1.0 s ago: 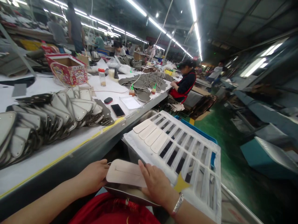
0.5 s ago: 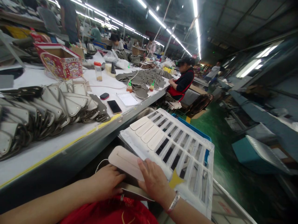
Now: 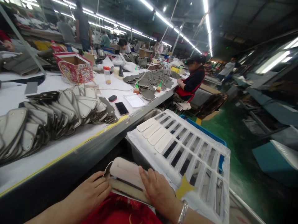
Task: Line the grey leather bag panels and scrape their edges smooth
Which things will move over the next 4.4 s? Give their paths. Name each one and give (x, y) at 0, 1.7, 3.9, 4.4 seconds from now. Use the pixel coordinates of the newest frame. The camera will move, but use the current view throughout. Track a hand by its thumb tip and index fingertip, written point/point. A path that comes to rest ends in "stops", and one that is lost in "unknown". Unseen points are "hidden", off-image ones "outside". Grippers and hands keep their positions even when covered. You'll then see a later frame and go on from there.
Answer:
white oblong lining board: (133, 174) (133, 183) (138, 184) (137, 183)
grey leather bag panel: (128, 189) (131, 177) (138, 176) (138, 176)
left hand: (107, 193)/(113, 193) (124, 204)/(145, 195) (110, 172)/(107, 166) unknown
right hand: (148, 186)/(139, 169) (165, 199)/(162, 186) unknown

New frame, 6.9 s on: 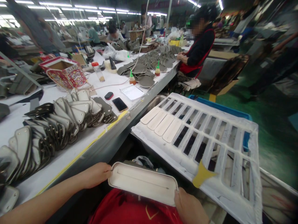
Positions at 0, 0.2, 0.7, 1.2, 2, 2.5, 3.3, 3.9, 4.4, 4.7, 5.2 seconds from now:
white oblong lining board: (143, 184) (143, 184) (144, 183) (143, 180) (134, 182) (134, 182) (147, 185) (138, 179) (144, 190) (145, 191) (147, 196)
grey leather bag panel: (144, 175) (144, 176) (144, 175) (144, 173) (133, 172) (133, 173) (149, 177) (139, 170) (147, 181) (147, 185) (143, 182)
left hand: (113, 172)/(107, 181) (110, 175)/(105, 180) (113, 170)/(107, 179) (118, 169)/(108, 176) (161, 206)/(166, 200) (160, 210)/(168, 198) (139, 180)/(142, 175) (116, 169)/(109, 172) (154, 179)/(157, 182) (158, 181)/(161, 186) (151, 184)/(163, 182)
right hand: (179, 194)/(176, 200) (180, 195)/(177, 201) (182, 196)/(177, 201) (177, 192)/(175, 197) (177, 193)/(178, 199) (177, 190)/(179, 198) (169, 190)/(173, 191) (168, 189)/(171, 190) (171, 181)/(168, 176) (171, 182)/(170, 185) (165, 184)/(168, 184)

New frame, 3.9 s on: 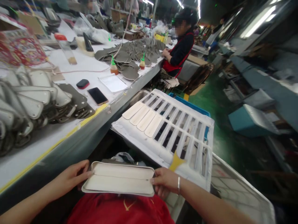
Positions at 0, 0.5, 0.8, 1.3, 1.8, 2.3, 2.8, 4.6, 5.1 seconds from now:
white oblong lining board: (120, 179) (126, 189) (127, 190) (129, 194) (120, 186) (115, 185) (120, 186) (114, 180) (116, 179)
grey leather bag panel: (121, 169) (129, 180) (130, 183) (125, 181) (124, 172) (111, 169) (117, 170) (119, 167) (118, 166)
left hand: (94, 172)/(84, 177) (137, 177)/(139, 179) (140, 178)/(143, 182) (133, 182)/(144, 177) (110, 175)/(125, 173) (92, 174)/(109, 168) (94, 173)/(107, 166) (131, 187)/(132, 187) (122, 184)/(121, 189)
right hand: (149, 183)/(152, 183) (152, 175)/(150, 171) (152, 176)/(151, 178) (147, 179)/(150, 178) (135, 175)/(130, 172) (111, 170)/(107, 166) (125, 175)/(123, 171) unknown

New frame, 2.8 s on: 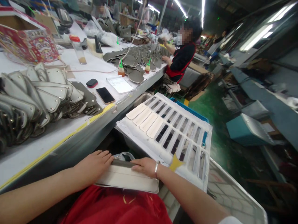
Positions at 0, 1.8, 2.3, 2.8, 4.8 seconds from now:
white oblong lining board: (126, 179) (121, 173) (122, 172) (122, 170) hidden
left hand: (102, 165)/(114, 160) (137, 180)/(137, 180) (128, 177)/(127, 181) (109, 177)/(109, 178) unknown

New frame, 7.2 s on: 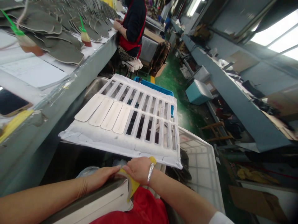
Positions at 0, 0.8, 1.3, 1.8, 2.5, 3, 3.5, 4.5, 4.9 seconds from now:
white oblong lining board: (95, 206) (94, 214) (92, 221) (89, 223) outside outside outside outside (73, 223)
grey leather bag panel: (88, 199) (86, 207) (86, 212) outside outside outside outside (69, 219) (65, 215)
yellow plastic scraper: (134, 182) (135, 192) (136, 205) (150, 193) outside (140, 198) (139, 205) (135, 218) (133, 217)
left hand: (120, 166)/(123, 180) (121, 179)/(125, 182) (128, 188)/(135, 180) (128, 182)/(133, 182) (133, 185)/(133, 184) (137, 177)/(138, 186) (137, 184)/(137, 191) (122, 214)/(130, 178) (113, 217)/(127, 178)
right hand: (123, 167)/(130, 170) (127, 175)/(132, 179) (128, 184)/(131, 186) (143, 176)/(149, 188) outside/(147, 217) (139, 199)/(141, 185) (136, 204)/(139, 190) (137, 216)/(138, 206) (132, 214)/(134, 207)

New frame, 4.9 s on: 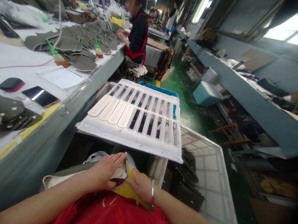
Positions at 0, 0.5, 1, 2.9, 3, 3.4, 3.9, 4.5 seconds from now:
white oblong lining board: (84, 177) (86, 176) (80, 177) (79, 177) (81, 178) (85, 184) (78, 182) (74, 184)
grey leather bag panel: (79, 169) (82, 169) (75, 169) (74, 171) (74, 173) (88, 194) (79, 170) (75, 171)
yellow plastic scraper: (129, 187) (126, 186) (122, 187) hidden hidden (135, 195) (121, 180) (112, 176)
left hand: (113, 181)/(126, 155) (98, 185)/(122, 158) (99, 182)/(122, 159) (115, 180)/(121, 155) (115, 180)/(122, 155) (110, 182)/(121, 155) (111, 183)/(116, 169) (110, 181)/(114, 170)
right hand: (127, 179)/(130, 178) (125, 178)/(127, 178) (122, 179)/(123, 178) unknown

